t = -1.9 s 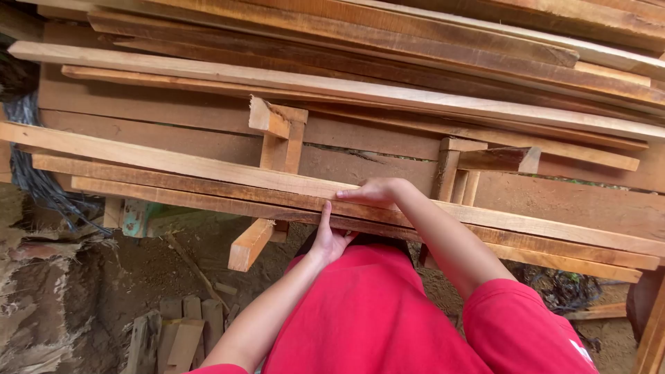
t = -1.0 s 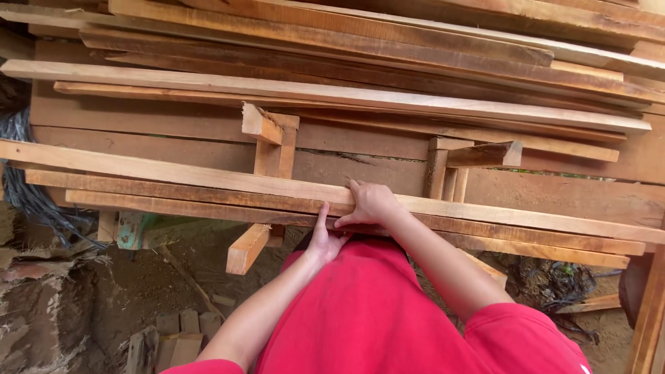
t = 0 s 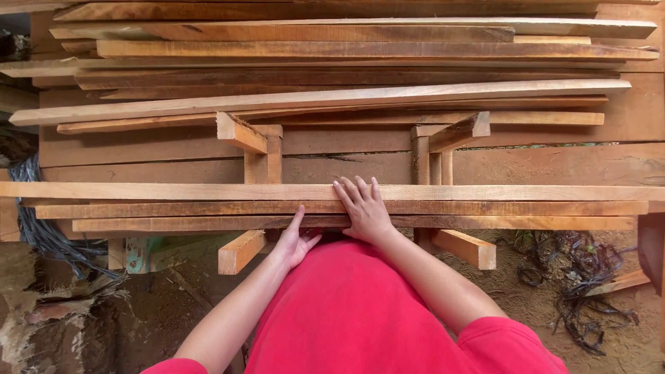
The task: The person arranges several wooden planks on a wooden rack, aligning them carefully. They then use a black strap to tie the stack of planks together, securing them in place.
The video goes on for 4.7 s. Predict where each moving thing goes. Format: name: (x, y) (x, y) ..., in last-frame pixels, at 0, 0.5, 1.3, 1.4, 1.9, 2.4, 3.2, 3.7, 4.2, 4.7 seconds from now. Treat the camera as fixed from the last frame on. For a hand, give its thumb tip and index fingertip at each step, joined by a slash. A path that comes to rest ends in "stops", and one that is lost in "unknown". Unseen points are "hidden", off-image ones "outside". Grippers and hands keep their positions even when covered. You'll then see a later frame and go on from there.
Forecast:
long pale wooden plank: (306, 192) (309, 189) (316, 188) (317, 189) (322, 156) (322, 156) (322, 157) (320, 157) (346, 157) (353, 154)
rough orange-brown wooden plank: (327, 207) (329, 205) (336, 204) (336, 205) (339, 171) (340, 171) (343, 172) (339, 170) (360, 171) (365, 167)
shorter dark-stained wooden plank: (345, 221) (344, 219) (352, 218) (353, 219) (353, 186) (356, 187) (357, 186) (351, 184) (365, 185) (365, 181)
left hand: (304, 199)/(303, 218) (300, 195)/(303, 210) (299, 196)/(305, 210) (298, 197)/(305, 210) (284, 160)/(291, 170) (322, 172)/(311, 193) (344, 199)/(357, 144) (360, 200)/(354, 142) (461, 194)/(457, 173) (486, 204)/(487, 142)
right hand: (348, 233)/(337, 182) (347, 229)/(338, 180) (409, 203)/(402, 212) (409, 201)/(402, 210) (405, 156)/(402, 175) (387, 176)/(387, 194) (364, 197)/(370, 147) (363, 185)/(373, 144) (490, 192)/(509, 153) (536, 195)/(552, 144)

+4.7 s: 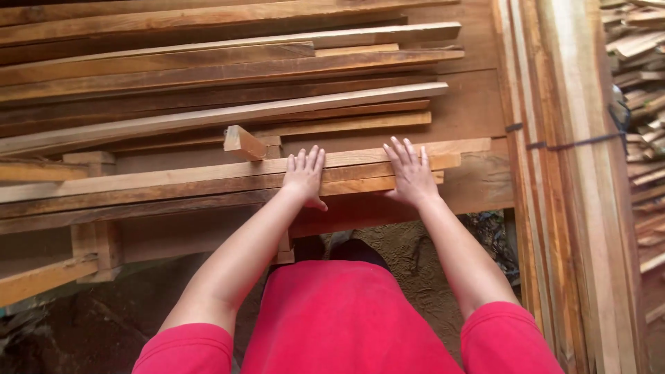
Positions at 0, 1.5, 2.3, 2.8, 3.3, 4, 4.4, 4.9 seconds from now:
long pale wooden plank: (156, 179) (174, 174) (188, 171) (188, 171) (185, 172) (181, 170) (179, 172) (183, 169)
rough orange-brown wooden plank: (175, 190) (188, 189) (205, 184) (205, 184) (203, 184) stops
shorter dark-stained wooden plank: (187, 203) (200, 201) (216, 198) stops
left hand: (327, 211)/(322, 150) (327, 206)/(319, 154) (340, 205)/(329, 154) (346, 202)/(329, 152) stops
right hand: (390, 197)/(387, 145) (456, 171)/(453, 175) (421, 178)/(423, 192) (431, 175)/(426, 184) (441, 151)/(438, 162) (453, 143)/(441, 157) (426, 157)/(425, 169) (465, 145)/(443, 161)

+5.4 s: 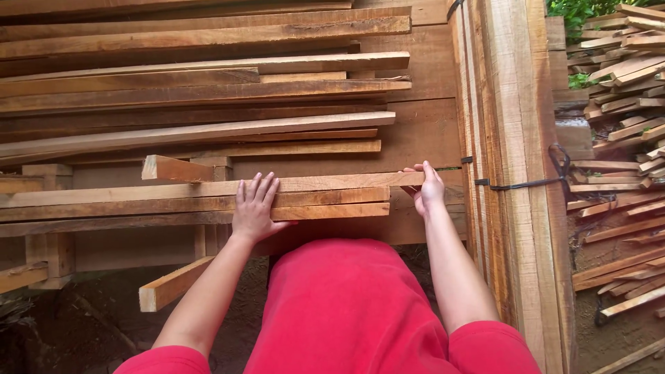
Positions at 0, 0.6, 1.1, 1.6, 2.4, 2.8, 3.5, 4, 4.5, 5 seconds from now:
long pale wooden plank: (109, 194) (110, 196) (110, 194) (110, 194) (110, 193) (101, 193) (98, 192) (99, 193) (97, 191) (92, 191)
left hand: (291, 225)/(278, 180) (290, 226)/(279, 177) (289, 225)/(279, 180) (306, 201)/(292, 176) (306, 194)/(293, 182) stops
right hand: (429, 160)/(419, 165) (424, 186)/(412, 181) (399, 182)/(385, 171) (398, 184)/(385, 172) (439, 184)/(414, 171) (422, 169)/(403, 168) (395, 154)/(387, 151) (410, 152)/(393, 150) (402, 175)/(386, 175) (407, 179)/(385, 176)

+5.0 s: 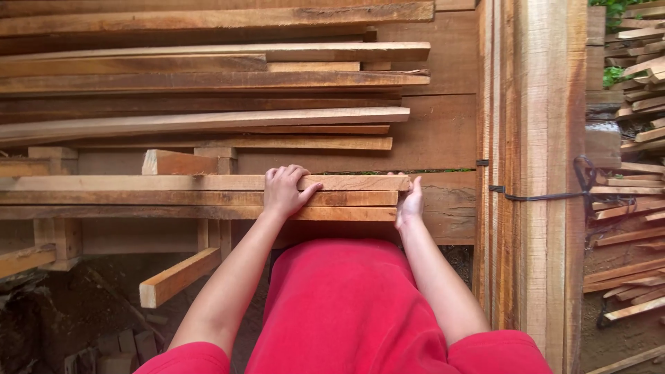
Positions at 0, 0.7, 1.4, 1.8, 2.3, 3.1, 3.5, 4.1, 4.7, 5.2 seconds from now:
rough orange-brown wooden plank: (127, 197) (132, 199) (132, 197) (136, 198) stops
left hand: (319, 187)/(308, 175) (318, 184)/(308, 174) (320, 181)/(315, 173) (323, 181)/(317, 170) (332, 222)/(342, 197) (335, 221)/(340, 205) (339, 220)/(343, 204) (339, 222)/(343, 205) (344, 218)/(348, 198) (354, 217)/(362, 180)
right hand: (423, 176)/(400, 172) (392, 194)/(388, 191) (400, 201)/(414, 181) (385, 187)/(409, 171) (390, 189)/(406, 173) (391, 192)/(395, 195) (401, 189)/(402, 193) (389, 189)/(400, 191) (376, 196)/(403, 189) (390, 195)/(394, 193)

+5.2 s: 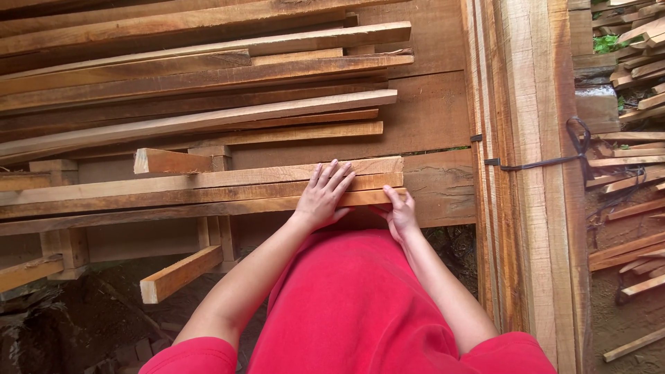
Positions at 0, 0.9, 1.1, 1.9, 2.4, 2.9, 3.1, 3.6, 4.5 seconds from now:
left hand: (349, 210)/(354, 172) (330, 215)/(325, 167) (329, 216)/(326, 169) (331, 216)/(328, 168) (333, 215)/(330, 168) (331, 214)/(330, 164) (335, 214)/(332, 164) (335, 214)/(332, 166) (317, 212)/(313, 162)
right hand: (384, 186)/(389, 184) (389, 149)/(384, 159) (389, 151)/(389, 157) (395, 158)/(392, 161) (396, 150)/(387, 157) (396, 149)/(388, 148) (400, 153)/(390, 156) (400, 157)/(400, 152) (361, 207)/(360, 160)

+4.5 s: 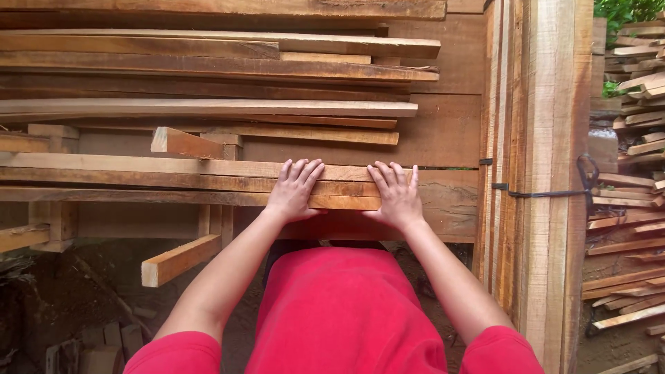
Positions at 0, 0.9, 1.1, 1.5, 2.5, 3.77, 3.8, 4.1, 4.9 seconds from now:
long pale wooden plank: (102, 163) (84, 164) (98, 164) (102, 164) (75, 168) (87, 171) stops
rough orange-brown wooden plank: (130, 180) (117, 178) (131, 179) (131, 180) (106, 183) (114, 186) stops
shorter dark-stained wooden plank: (144, 195) (137, 195) (149, 196) (149, 197) (124, 198) (130, 201) stops
left hand: (319, 213)/(322, 164) (154, 206)/(125, 155) (147, 207)/(128, 156) (142, 204)/(129, 158) (9, 171)/(72, 190) (71, 173)/(117, 184) stops
right hand: (363, 214)/(369, 167) (179, 201)/(168, 180) (184, 213)/(160, 171) (191, 213)/(164, 164) (164, 182)/(190, 194) (136, 214)/(118, 159) (137, 213)/(120, 160) (132, 210)/(112, 160) (126, 207)/(106, 158)

